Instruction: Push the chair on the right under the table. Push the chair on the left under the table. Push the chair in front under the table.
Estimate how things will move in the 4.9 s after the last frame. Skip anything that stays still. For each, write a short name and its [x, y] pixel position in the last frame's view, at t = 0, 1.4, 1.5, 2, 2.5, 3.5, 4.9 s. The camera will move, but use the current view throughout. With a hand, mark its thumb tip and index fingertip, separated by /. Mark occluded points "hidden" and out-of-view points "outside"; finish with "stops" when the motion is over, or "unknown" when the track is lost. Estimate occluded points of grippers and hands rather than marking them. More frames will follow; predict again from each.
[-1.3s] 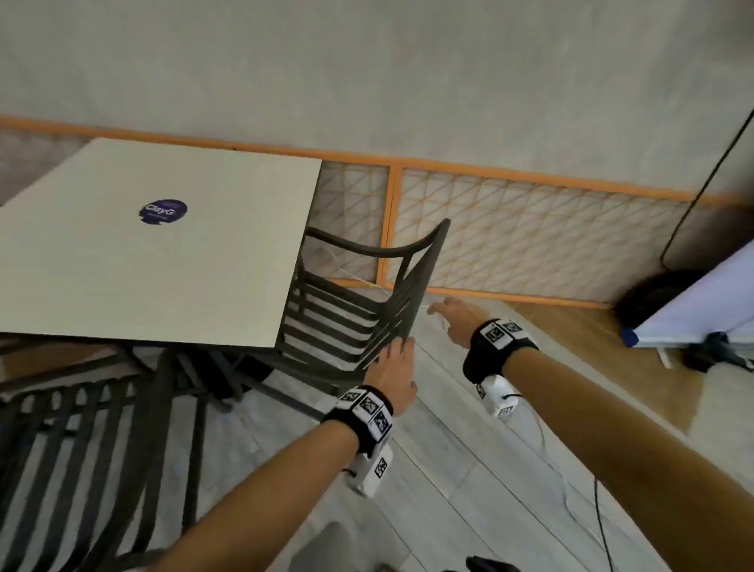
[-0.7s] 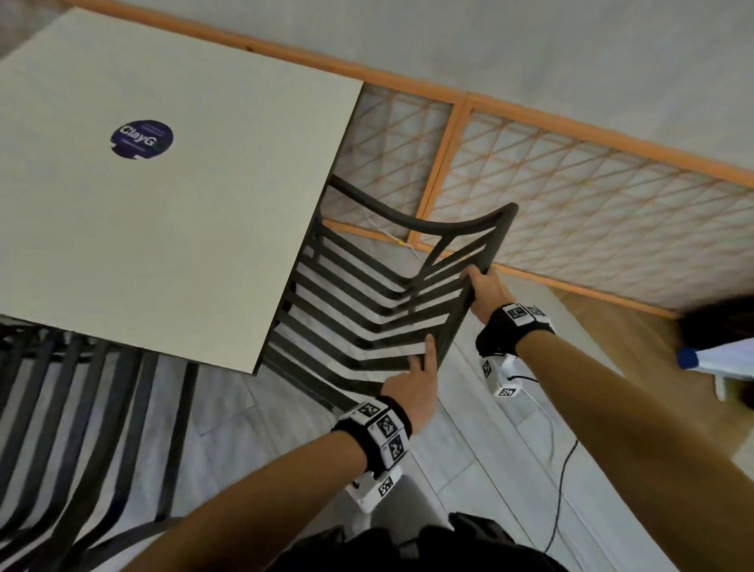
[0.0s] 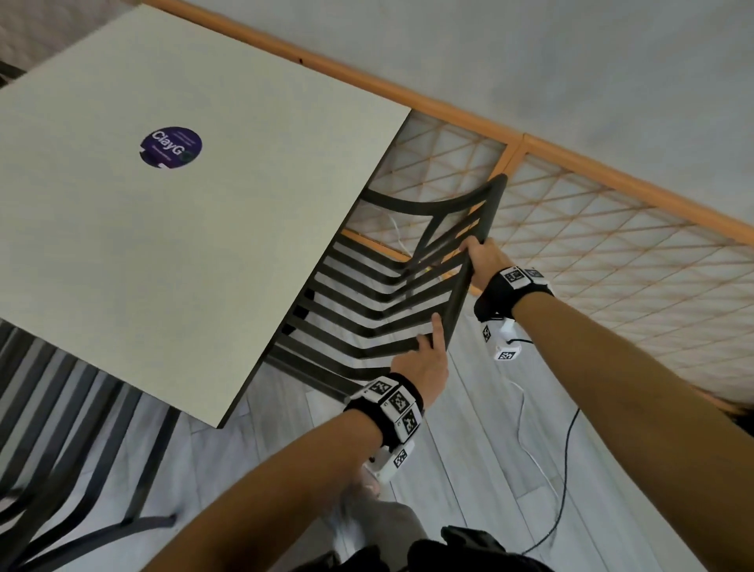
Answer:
dark slatted armchair: [383, 304] [413, 293] stops
dark slatted armchair: [65, 454] [65, 454] [65, 454] [9, 433] outside outside outside
left hand: [442, 360]/[434, 311] outside outside outside outside outside unknown
right hand: [467, 266]/[468, 250] outside outside outside outside outside unknown

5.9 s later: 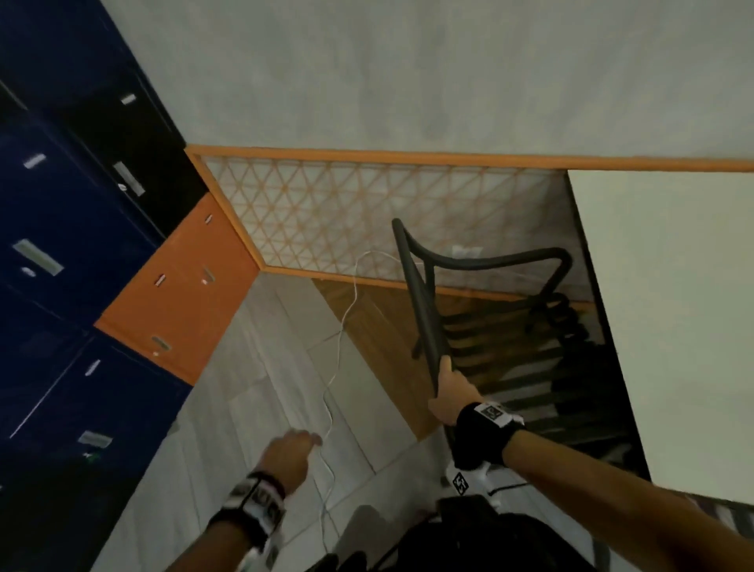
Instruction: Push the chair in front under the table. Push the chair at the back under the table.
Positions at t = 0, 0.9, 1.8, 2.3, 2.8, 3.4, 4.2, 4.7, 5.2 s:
dark slatted armchair: [713, 519] [713, 519] [713, 519] [713, 519] [713, 519] [713, 519] [713, 519] [713, 519] outside
dark slatted armchair: [488, 342] [458, 279] [512, 263] [519, 267] [508, 286] [514, 294] [519, 306] stops

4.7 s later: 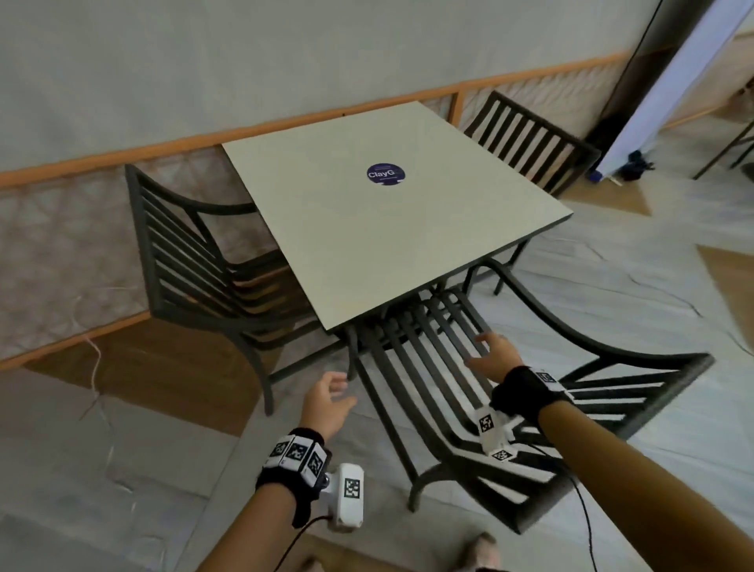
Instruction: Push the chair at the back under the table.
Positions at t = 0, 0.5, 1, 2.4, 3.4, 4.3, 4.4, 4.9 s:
dark slatted armchair: [530, 147] [530, 147] [530, 147] [530, 147] [530, 147] [520, 163] [517, 165] [515, 169]
dark slatted armchair: [495, 395] [488, 395] [482, 406] [487, 417] [432, 381] stops
left hand: [353, 401]/[348, 382] [443, 398]/[411, 392] [432, 414]/[399, 404] [460, 411]/[423, 402] [636, 200]/[624, 190] [560, 201]/[548, 191] [559, 199]/[549, 191] [553, 203]/[549, 198]
right hand: [464, 362]/[477, 341] [560, 323]/[568, 310] [551, 320]/[556, 306] [561, 314]/[560, 303] [672, 187]/[660, 177] [575, 145]/[572, 127] stops

